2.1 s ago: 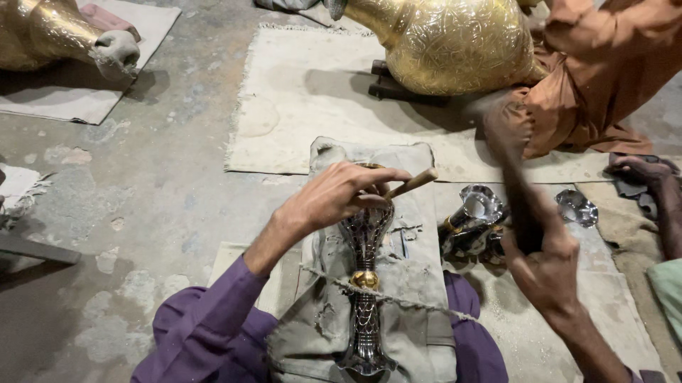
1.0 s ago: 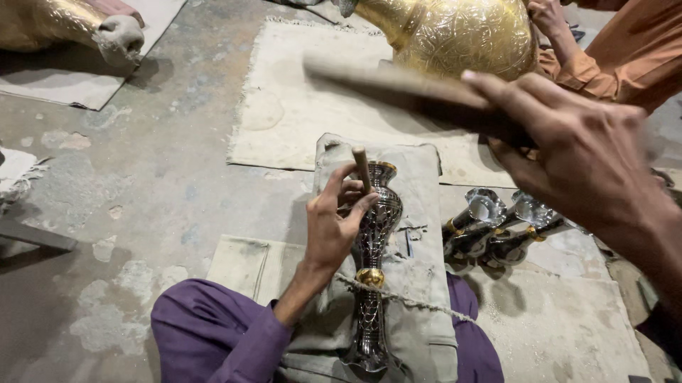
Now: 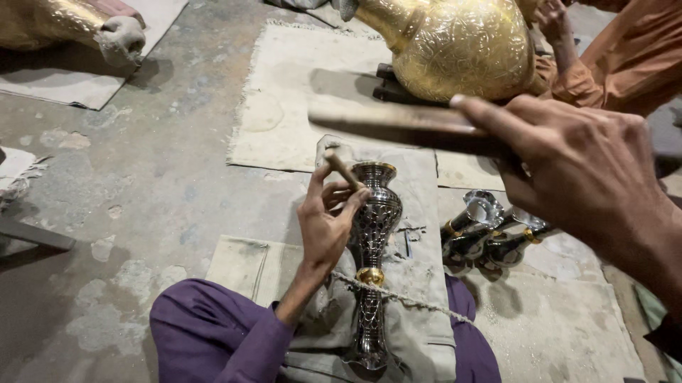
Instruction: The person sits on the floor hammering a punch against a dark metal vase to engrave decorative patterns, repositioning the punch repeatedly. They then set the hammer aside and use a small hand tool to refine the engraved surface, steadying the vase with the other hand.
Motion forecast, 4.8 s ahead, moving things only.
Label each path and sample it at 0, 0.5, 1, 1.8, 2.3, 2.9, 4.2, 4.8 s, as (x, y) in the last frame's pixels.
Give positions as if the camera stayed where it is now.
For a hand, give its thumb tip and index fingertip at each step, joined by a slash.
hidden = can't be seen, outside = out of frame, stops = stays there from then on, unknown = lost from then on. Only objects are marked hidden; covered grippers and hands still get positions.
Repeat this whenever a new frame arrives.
slim metal engraving punch: (345, 172) (346, 171) (360, 171) (410, 187) (415, 202) (401, 181) (346, 176) (339, 184)
flat wooden hammering stick: (453, 130) (405, 97) (427, 101) (474, 216) (481, 211) (512, 164) (466, 110) (428, 120)
left hand: (362, 189)/(342, 160) (365, 191)/(341, 158) (373, 192)/(358, 162) (382, 204)/(413, 178) (386, 209)/(417, 191) (380, 203)/(401, 169) (363, 197)/(348, 173) (357, 199)/(336, 173)
right hand: (497, 152)/(479, 109) (452, 119)/(427, 61) (484, 133)/(462, 76) (498, 252)/(491, 211) (503, 242)/(519, 208) (526, 213)/(536, 164) (448, 102)/(414, 96) (445, 121)/(410, 88)

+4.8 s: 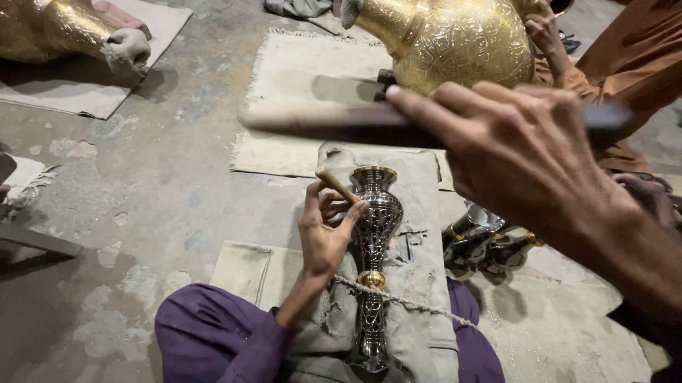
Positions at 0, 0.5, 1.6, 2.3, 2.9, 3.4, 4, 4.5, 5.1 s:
slim metal engraving punch: (341, 189) (281, 257) (332, 282) (278, 227) (365, 132) (390, 141) (408, 155) (412, 156) (402, 156)
flat wooden hammering stick: (426, 126) (441, 210) (431, 203) (485, 250) (455, 234) (477, 207) (488, 173) (490, 174) (507, 145)
thin grey rope: (394, 298) (394, 298) (392, 240) (390, 278) stops
left hand: (359, 203)/(337, 179) (297, 272)/(291, 254) (331, 293)/(344, 268) (284, 231)/(294, 223) (381, 153)/(363, 117) (388, 168)/(392, 124) (392, 173)/(412, 145) (392, 177)/(415, 144) (388, 172)/(403, 144)
right hand: (443, 126)/(409, 94) (448, 260)/(452, 242) (409, 238)/(416, 210) (455, 282)/(461, 263) (438, 278)/(442, 255) (469, 245)/(484, 204) (484, 213)/(502, 169) (504, 209)/(513, 159) (509, 196)/(510, 145)

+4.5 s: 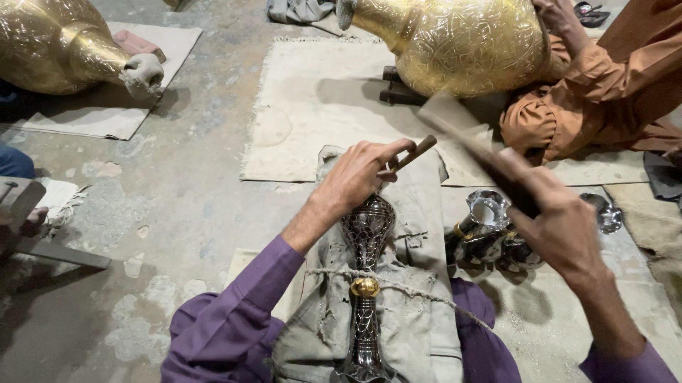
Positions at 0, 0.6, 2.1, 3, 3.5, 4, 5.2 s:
slim metal engraving punch: (411, 155) (401, 155) (398, 150) (404, 158) (394, 149) (387, 145) (381, 147)
flat wooden hammering stick: (497, 168) (512, 136) (510, 151) (514, 138) (508, 121) (505, 106) (487, 130)
left hand: (393, 177)/(414, 143) (389, 172)/(401, 144) (391, 173)/(397, 141) (388, 179)/(406, 142) (389, 175)/(393, 141) (387, 173)/(384, 135) (380, 172)/(379, 137)
right hand: (514, 204)/(520, 151) (518, 191)/(515, 136) (525, 185)/(518, 130) (531, 182)/(533, 126) (530, 166)/(516, 124) (512, 158)/(502, 110) (500, 148)/(489, 103)

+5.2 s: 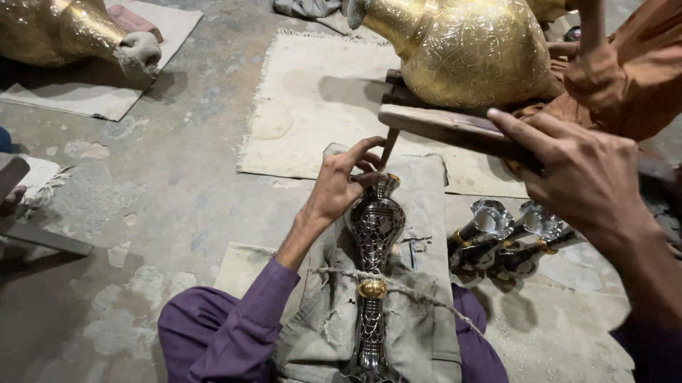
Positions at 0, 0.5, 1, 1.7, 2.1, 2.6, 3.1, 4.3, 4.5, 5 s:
slim metal engraving punch: (388, 149) (382, 147) (382, 154) (372, 150) (374, 147) (300, 312) (342, 377) (419, 147) (420, 163) (427, 175)
flat wooden hammering stick: (496, 140) (486, 137) (489, 126) (481, 131) (476, 101) (539, 223) (528, 316) (498, 248) (485, 239) (494, 230)
left hand: (385, 174)/(387, 140) (383, 175)/(379, 140) (376, 178)/(380, 140) (376, 176)/(369, 140) (375, 174)/(371, 141) (314, 322)/(320, 307) (351, 370)/(337, 351) (417, 172)/(420, 133) (405, 176)/(427, 149) (411, 171)/(439, 158)
right hand: (507, 159)/(500, 115) (496, 165)/(492, 119) (512, 156)/(504, 103) (493, 144)/(485, 118) (489, 141)/(480, 90) (478, 274)/(497, 235) (430, 326)/(449, 320) (458, 294)/(471, 278) (469, 291)/(487, 262) (479, 269)/(499, 240)

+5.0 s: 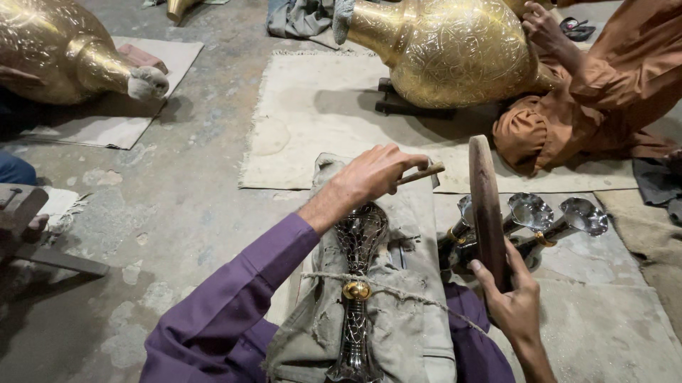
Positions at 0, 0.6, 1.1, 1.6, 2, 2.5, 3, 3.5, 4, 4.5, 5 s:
slim metal engraving punch: (418, 176) (419, 178) (415, 172) (407, 164) (411, 165) (415, 170) (405, 163) (402, 160) (404, 165) (396, 159) (392, 156)
flat wooden hammering stick: (489, 226) (490, 213) (497, 202) (502, 183) (495, 194) (507, 187) (487, 184) (493, 188) (520, 160) (507, 154) (489, 172)
left hand: (402, 173)/(428, 158) (400, 172)/(429, 161) (394, 176)/(418, 159) (388, 182)/(405, 152) (391, 181)/(416, 150) (394, 178)/(419, 155) (388, 181)/(407, 149) (383, 179)/(402, 146) (387, 183)/(408, 151) (381, 181)/(398, 149) (384, 180)/(392, 148)
right hand: (477, 266)/(496, 235) (483, 259)/(500, 224) (493, 251)/(505, 202) (500, 234)/(505, 183) (499, 238)/(510, 187) (507, 229)/(522, 182) (507, 217)/(505, 167) (510, 220)/(503, 173) (515, 209)/(525, 161) (515, 198)/(518, 145) (514, 200)/(503, 152)

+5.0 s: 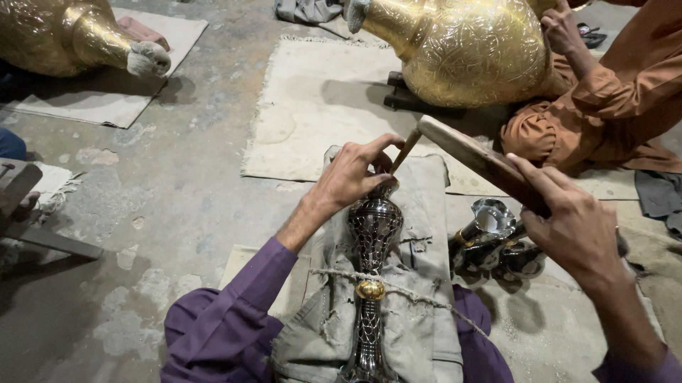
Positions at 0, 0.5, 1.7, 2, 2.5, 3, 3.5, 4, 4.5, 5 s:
slim metal engraving punch: (404, 153) (411, 159) (394, 153) (395, 157) (392, 156) (381, 150) (378, 150) (312, 372) (306, 308) (299, 238)
flat wooden hammering stick: (503, 176) (535, 150) (508, 155) (509, 148) (495, 154) (494, 140) (497, 147) (543, 322) (524, 318) (519, 313)
left hand: (394, 178)/(405, 145) (393, 183)/(414, 145) (387, 176)/(393, 137) (387, 182)/(396, 143) (384, 179)/(391, 141) (372, 177)/(379, 139) (378, 170)/(374, 134) (320, 370)/(323, 355) (344, 371)/(337, 368) (302, 238)/(312, 237)
right hand: (526, 206)/(520, 156) (547, 196)/(558, 146) (539, 189)/(519, 131) (547, 187)/(534, 128) (528, 174)/(509, 135) (504, 163)/(498, 118) (522, 166)/(502, 123) (433, 334)/(458, 327) (431, 334)/(449, 328) (429, 333)/(446, 326)

